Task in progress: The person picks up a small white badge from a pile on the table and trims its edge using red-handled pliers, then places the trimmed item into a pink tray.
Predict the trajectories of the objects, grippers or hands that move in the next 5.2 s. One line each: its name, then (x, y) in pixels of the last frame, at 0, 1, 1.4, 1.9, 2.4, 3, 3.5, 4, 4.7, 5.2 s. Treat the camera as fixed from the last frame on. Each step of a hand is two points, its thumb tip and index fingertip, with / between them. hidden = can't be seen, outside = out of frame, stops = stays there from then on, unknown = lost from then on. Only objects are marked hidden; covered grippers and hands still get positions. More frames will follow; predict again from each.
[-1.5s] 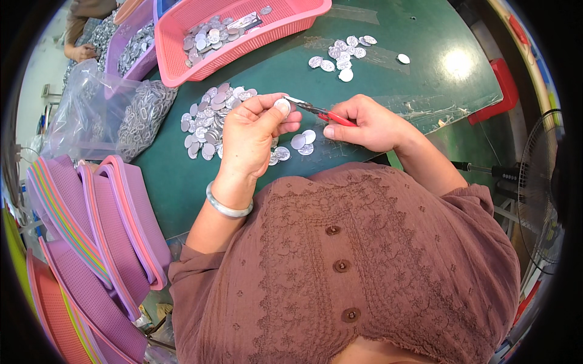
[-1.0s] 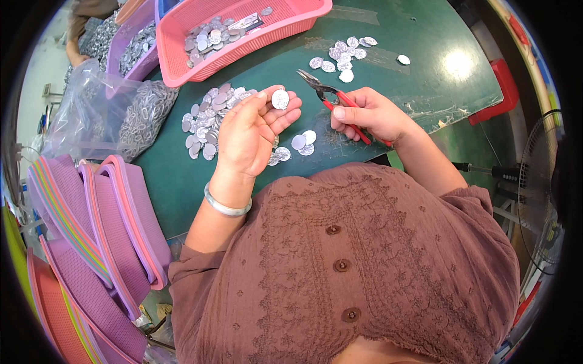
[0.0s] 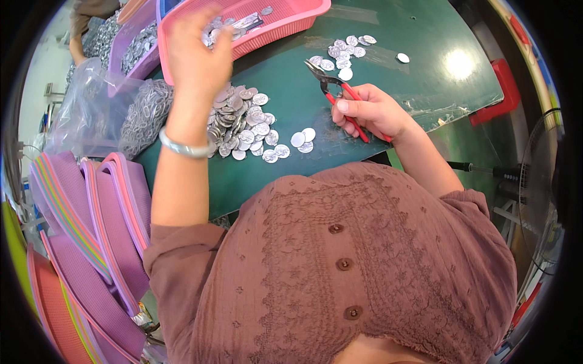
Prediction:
red-handled pliers: (338, 91) (324, 111) (325, 112) (325, 111) (335, 94) stops
small white oval badge: (298, 139) (277, 99) (279, 101) (280, 101) (279, 91) (278, 88) (263, 102) (268, 98) hidden hidden
small white oval badge: (308, 135) (308, 135) (308, 135) (308, 135) (308, 135) (308, 135) (308, 135) (308, 135) (308, 135) (298, 111)
left hand: (231, 29)/(219, 15) (280, 99)/(280, 93) (283, 98)/(285, 95) (284, 98)/(285, 94) (257, 87)/(279, 86) (253, 85)/(277, 84) (229, 75)/(283, 89) (229, 71)/(296, 74) (298, 115)/(292, 104) (292, 104)/(294, 109)
right hand: (338, 105)/(340, 118) (325, 135)/(338, 136) (325, 134)/(335, 134) (325, 132)/(338, 135) (333, 103)/(337, 120) (336, 104)/(338, 119) stops

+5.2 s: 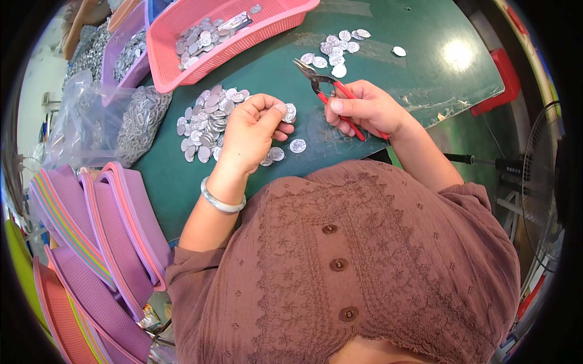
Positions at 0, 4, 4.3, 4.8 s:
small white oval badge: (298, 146) (275, 105) (255, 119) (213, 75)
left hand: (283, 105)/(286, 109) (272, 110)/(275, 93) (229, 96)/(273, 101) (192, 47)/(232, 55)

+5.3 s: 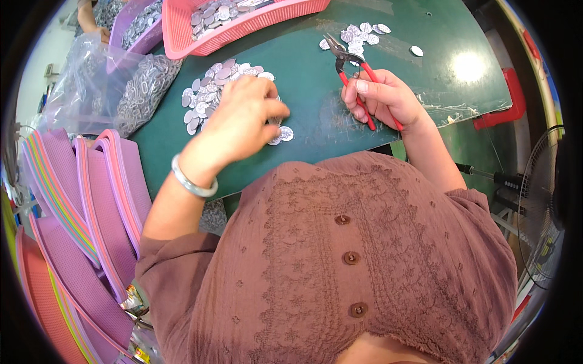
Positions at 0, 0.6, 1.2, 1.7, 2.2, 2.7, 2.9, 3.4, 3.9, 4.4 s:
red-handled pliers: (352, 71) (351, 72) (351, 71) (352, 72) (352, 72) (352, 72) (352, 72) (331, 97) stops
small white oval badge: (286, 134) (299, 121) (300, 120) (299, 120) (291, 85) (284, 80) (284, 84) (281, 88) stops
left hand: (271, 124)/(282, 109) (290, 122)/(292, 105) (300, 125)/(292, 113) (300, 128)/(289, 115) (288, 96)/(290, 88) (270, 86)/(292, 73) (280, 87)/(288, 75) (284, 89)/(287, 82) stops

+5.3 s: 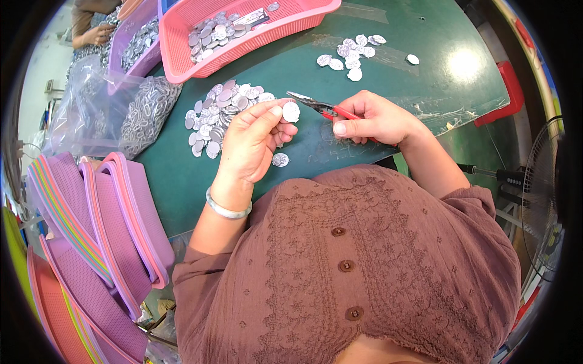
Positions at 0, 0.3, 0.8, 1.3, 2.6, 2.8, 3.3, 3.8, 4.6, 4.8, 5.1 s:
small white oval badge: (291, 112) (295, 113) (274, 116) (202, 58) hidden hidden hidden hidden hidden hidden hidden
left hand: (276, 109)/(288, 103) (279, 110)/(291, 104) (276, 113)/(282, 108) (204, 59)/(212, 52) (275, 103)/(274, 96) (275, 102)/(278, 92) (284, 109)/(282, 99) (286, 110)/(284, 102) (283, 109)/(285, 108) (283, 108)/(286, 112) (283, 107)/(286, 113)
right hand: (333, 129)/(345, 136) (334, 128)/(343, 135) (336, 123)/(340, 130) (338, 120)/(341, 128) (340, 119)/(342, 126) (339, 121)/(342, 128) (332, 139)/(348, 139) (329, 139)/(355, 137) stops

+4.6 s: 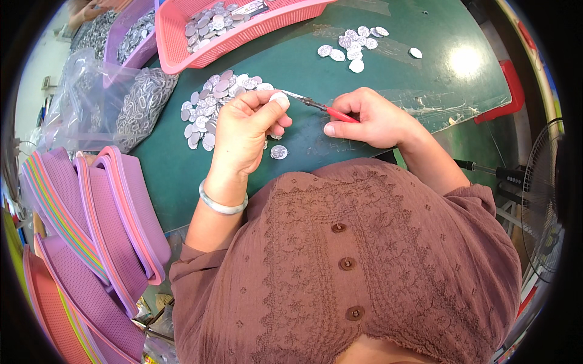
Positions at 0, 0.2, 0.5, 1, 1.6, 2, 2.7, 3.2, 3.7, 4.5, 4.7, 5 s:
red-handled pliers: (327, 109) (327, 109) (327, 110) (328, 109) (330, 107) (330, 102) (330, 103) (330, 104) (331, 101) (335, 93) stops
small white oval badge: (280, 102) (278, 102) (279, 101) (280, 101) (281, 102) (283, 97) (284, 98) (284, 99) (286, 97) (288, 93) (285, 94) (269, 108)
left hand: (282, 99)/(284, 99) (282, 99)/(286, 102) (282, 98)/(285, 103) (284, 99)/(287, 104) (284, 98)/(288, 102) (285, 95)/(289, 98) (277, 95)/(289, 94) (279, 97)/(288, 94) (279, 94)/(291, 92) (267, 90)/(290, 89) (269, 90)/(289, 89) (254, 87)/(283, 94)
right hand: (328, 132)/(353, 128) (328, 132)/(353, 129) (328, 132)/(352, 129) (328, 132)/(355, 129) (331, 129)/(355, 131) (332, 124)/(347, 130) (332, 123)/(345, 131) (330, 124)/(347, 131) (334, 121)/(344, 128) (338, 109)/(341, 120) unknown

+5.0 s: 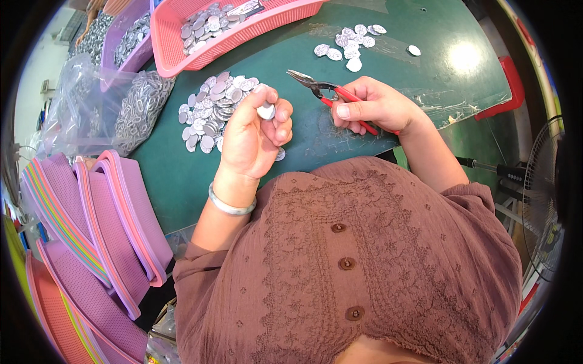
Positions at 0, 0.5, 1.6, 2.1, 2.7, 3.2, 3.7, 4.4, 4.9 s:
red-handled pliers: (332, 94) (332, 94) (332, 94) (332, 94) (332, 94) (335, 93) (335, 92) (333, 96) (326, 106)
small white oval badge: (266, 110) (271, 112) (272, 112) (273, 110) (285, 107) (226, 54) hidden hidden hidden
small white oval badge: (280, 155) (280, 155) (280, 155) (280, 155) (280, 155) (280, 155) (280, 155) (272, 125) (272, 105)
left hand: (250, 89)/(279, 95) (234, 82)/(294, 85) (236, 82)/(292, 87) (234, 81)/(297, 86) (240, 83)/(285, 83) (168, 46)/(221, 29) (266, 148)/(276, 135) (275, 123)/(267, 125) (280, 100)/(280, 95)

